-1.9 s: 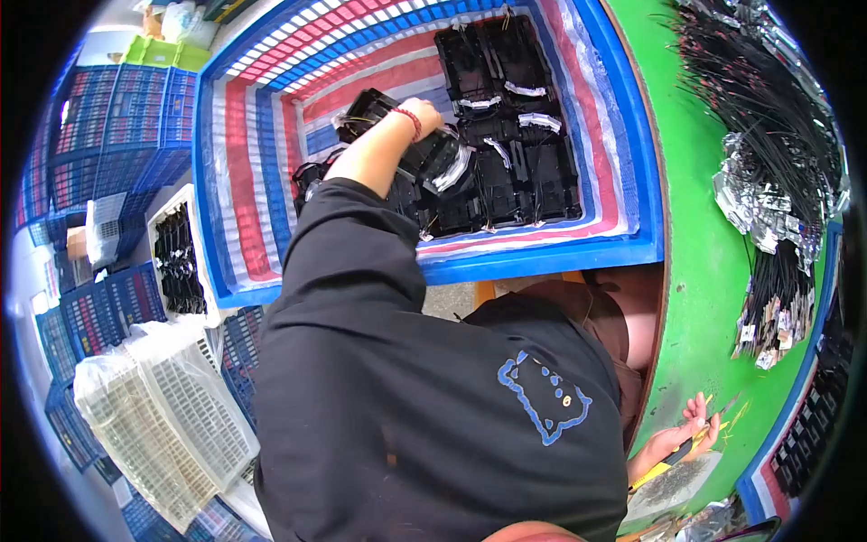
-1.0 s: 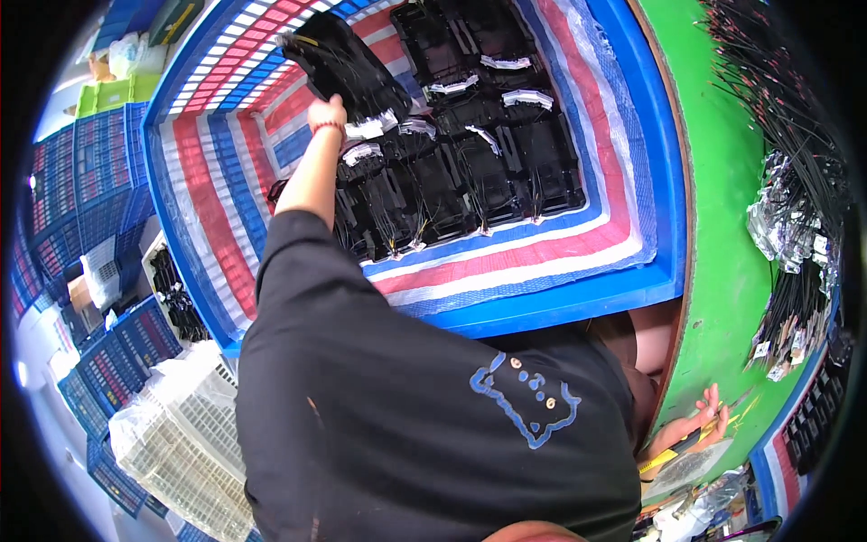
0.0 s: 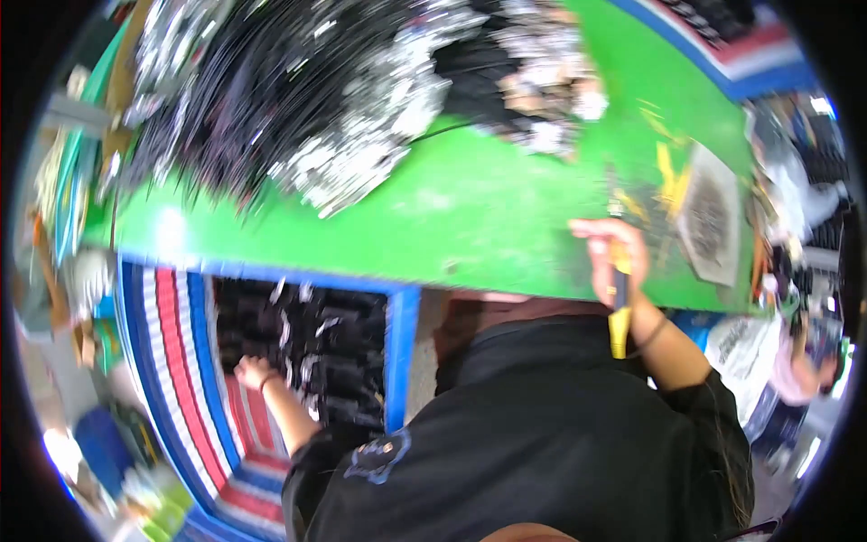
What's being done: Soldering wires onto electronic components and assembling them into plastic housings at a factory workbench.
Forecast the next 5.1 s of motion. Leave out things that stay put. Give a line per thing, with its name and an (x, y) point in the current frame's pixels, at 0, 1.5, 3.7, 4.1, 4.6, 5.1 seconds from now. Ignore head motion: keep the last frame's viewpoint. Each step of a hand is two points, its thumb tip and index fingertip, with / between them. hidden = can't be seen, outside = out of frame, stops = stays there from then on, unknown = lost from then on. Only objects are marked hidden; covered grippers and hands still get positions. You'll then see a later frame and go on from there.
yellow and black soldering iron: (620, 267) (674, 258) (651, 263) (723, 304) (736, 311) (730, 302)
left hand: (242, 355)/(240, 355) (639, 228)/(639, 223) (572, 245)/(581, 238) (657, 271)/(661, 265) (666, 257)/(673, 252) (660, 265)/(669, 260)
right hand: (593, 240)/(588, 226) (648, 238)/(669, 220) (635, 256)/(648, 237) (713, 280)/(721, 270) (740, 297)/(731, 272) (721, 278)/(724, 273)

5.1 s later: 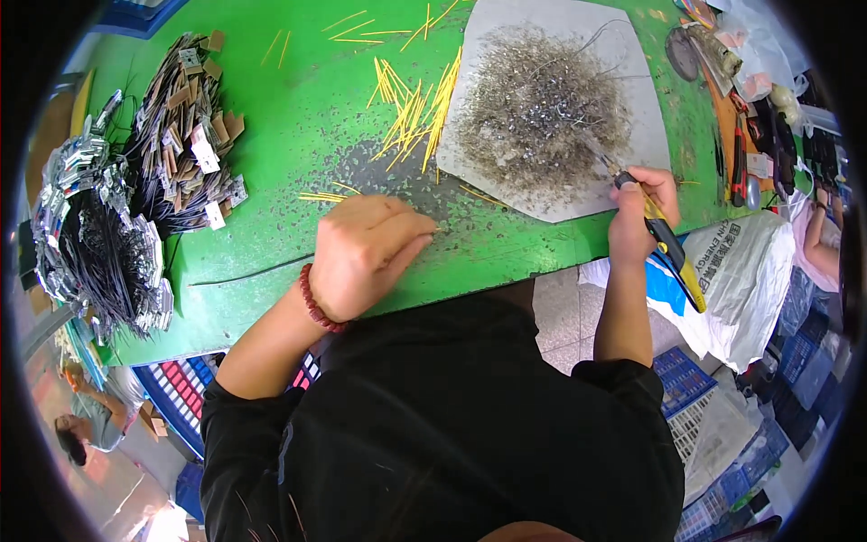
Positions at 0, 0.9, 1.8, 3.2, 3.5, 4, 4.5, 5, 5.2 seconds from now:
yellow and black soldering iron: (653, 220) (491, 271) (480, 287) (632, 242) (633, 239) (633, 241) (519, 286) (492, 284) (487, 285)
short yellow wire: (438, 229) (355, 259) hidden (341, 274) stops
left hand: (421, 238)/(423, 230) (361, 259)/(354, 260) (363, 255)/(358, 257) (466, 221)/(483, 203) (463, 218)/(469, 209) (483, 221)/(479, 213) (348, 268)/(341, 269) (365, 251)/(360, 255) (365, 250)/(359, 255)
right hand: (624, 182)/(630, 172) (459, 274)/(468, 243) (445, 291)/(460, 255) (612, 218)/(617, 196) (612, 217)/(617, 194) (613, 212)/(616, 190) (488, 278)/(494, 248) (456, 285)/(472, 255) (452, 290)/(470, 257)

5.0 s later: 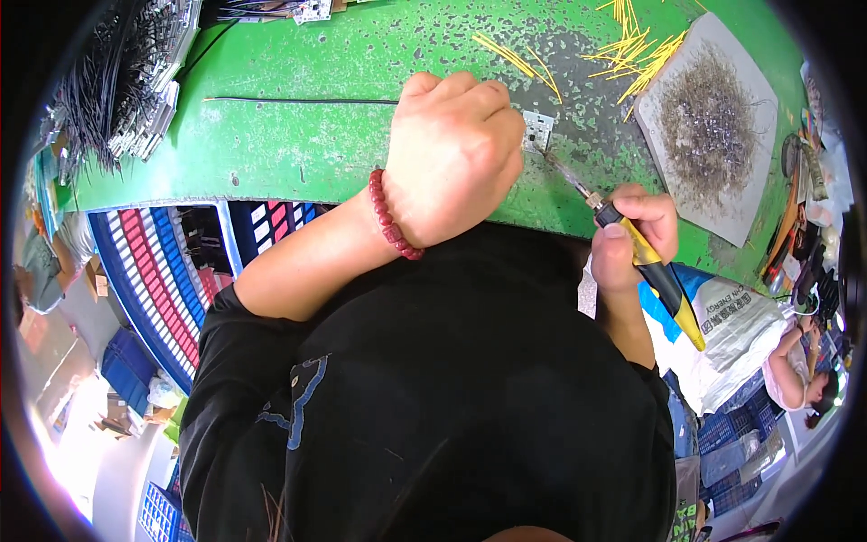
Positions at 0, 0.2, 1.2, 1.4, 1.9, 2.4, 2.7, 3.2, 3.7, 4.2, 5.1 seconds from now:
yellow and black soldering iron: (637, 245) (633, 244) (589, 192) (605, 180) (626, 180) (784, 311) (809, 215) (681, 135) (605, 144) (605, 185) (627, 199)
curved silver component with black wires: hidden hidden hidden hidden hidden (260, 11) hidden outside (256, 81) (232, 87) (232, 87)
left hand: (505, 139)/(505, 141) (507, 138)/(504, 140) (509, 147)/(496, 151) (370, 86)/(359, 88) (143, 86)/(137, 89) unknown
right hand: (604, 229)/(619, 206) (601, 232)/(617, 207) (547, 147)/(550, 123) (567, 152)/(574, 116) (595, 150)/(607, 118) (779, 285)/(804, 261) unknown

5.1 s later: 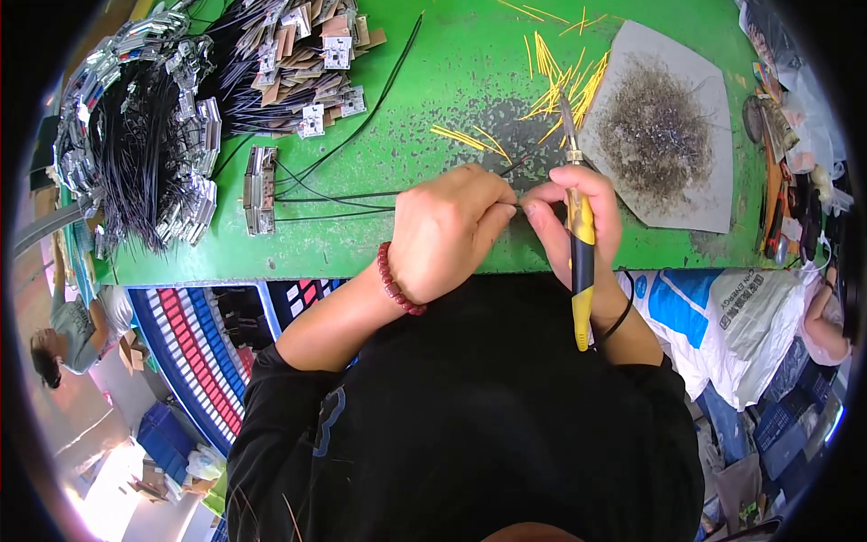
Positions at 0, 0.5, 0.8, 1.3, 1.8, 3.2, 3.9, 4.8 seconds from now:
yellow and black soldering iron: (581, 226) (593, 228) (586, 228) (550, 230) (727, 268) (632, 252) (616, 253) (614, 255)
left hand: (506, 210)/(503, 203) (500, 207)/(498, 205) (501, 211)/(498, 208) (480, 213)/(479, 212) (481, 202)/(486, 200) (495, 195)/(491, 193) stops
right hand: (528, 202)/(551, 170) (535, 210)/(566, 176) (531, 207)/(560, 171) (505, 209)/(520, 178) (722, 225)/(722, 211) (597, 237)/(607, 222) (578, 240)/(589, 225) (575, 243)/(587, 223)

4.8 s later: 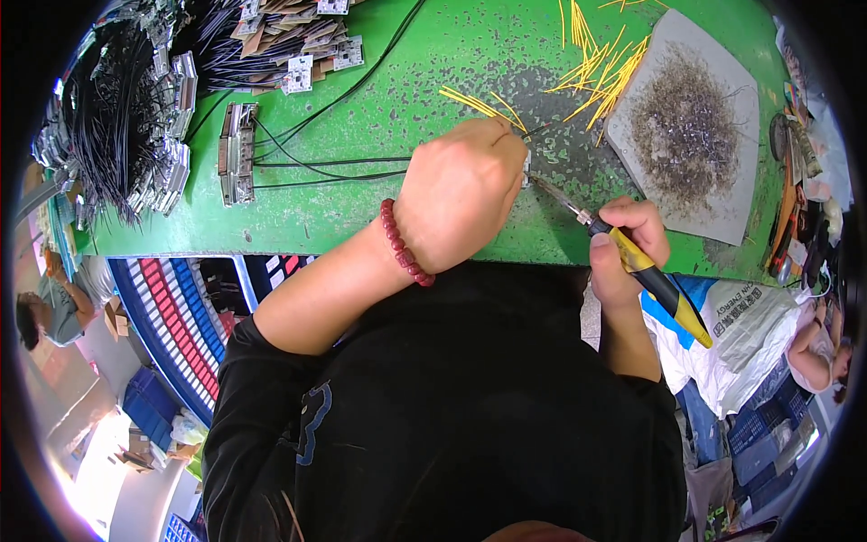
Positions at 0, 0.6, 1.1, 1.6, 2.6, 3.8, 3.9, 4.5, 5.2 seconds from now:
yellow and black soldering iron: (631, 257) (641, 257) (634, 199) (595, 195) (580, 200) (739, 276) (740, 274) (641, 252) (634, 253)
left hand: (512, 168)/(505, 167) (511, 168)/(507, 166) (510, 167)/(504, 165) (521, 180)/(510, 164) (511, 165)/(503, 159) (482, 159)/(479, 157) (482, 159)/(479, 157) (509, 159)/(499, 158) (508, 161)/(500, 161)
right hand: (591, 238)/(606, 218) (607, 241)/(623, 220) (584, 150)/(598, 114) (553, 165)/(561, 128) (539, 165)/(552, 132) (738, 236)/(739, 234) (738, 235)/(739, 233) (607, 229)/(625, 217) (593, 231)/(613, 218)

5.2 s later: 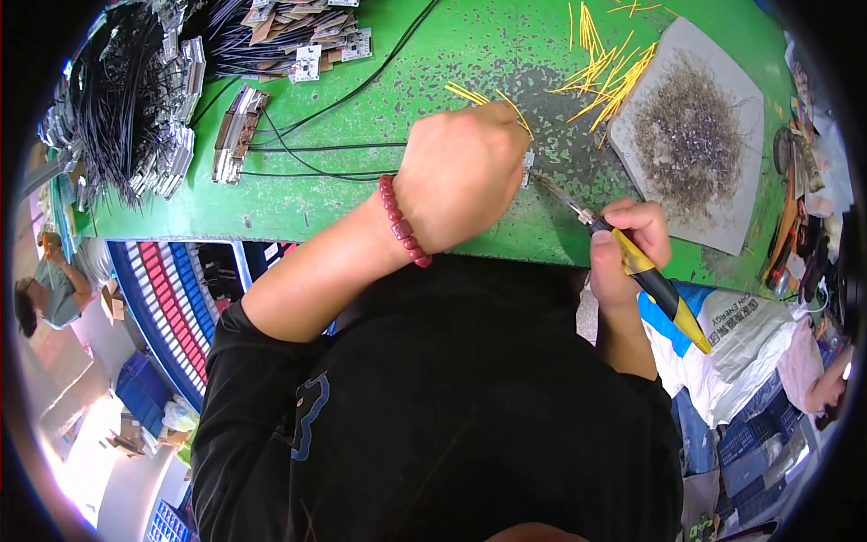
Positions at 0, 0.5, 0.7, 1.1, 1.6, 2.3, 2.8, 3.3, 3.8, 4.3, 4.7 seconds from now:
yellow and black soldering iron: (631, 257) (636, 260) (631, 257) (624, 258) (647, 251) (647, 250) (639, 195) (631, 209) (629, 228) (631, 233) (606, 210)
small square circuit board with black wire: (527, 168) (527, 168) (527, 168) (527, 168) (527, 168) (527, 168) (527, 168) (527, 168) (527, 168) (543, 179) hidden
curved silver component with black wires: (237, 135) (237, 135) (237, 135) (237, 135) (237, 135) (242, 124) (256, 111) (258, 109) stops
left hand: (510, 160)/(502, 160) (513, 157)/(501, 156) (513, 156)/(497, 156) (511, 157)/(498, 157) (508, 155)/(495, 155) (474, 28)/(461, 26) (519, 145)/(511, 144) (530, 159)/(521, 158) (527, 173)/(523, 168) (524, 175)/(517, 170) (522, 186)/(516, 183)
right hand: (591, 233)/(612, 222) (599, 234)/(619, 223) (593, 231)/(613, 222) (581, 230)/(604, 219) (617, 231)/(643, 201) (620, 203)/(629, 177) (566, 148)/(614, 110) (561, 165)/(616, 143) (569, 179)/(613, 159) (565, 196)/(606, 163) (549, 169)/(579, 126)

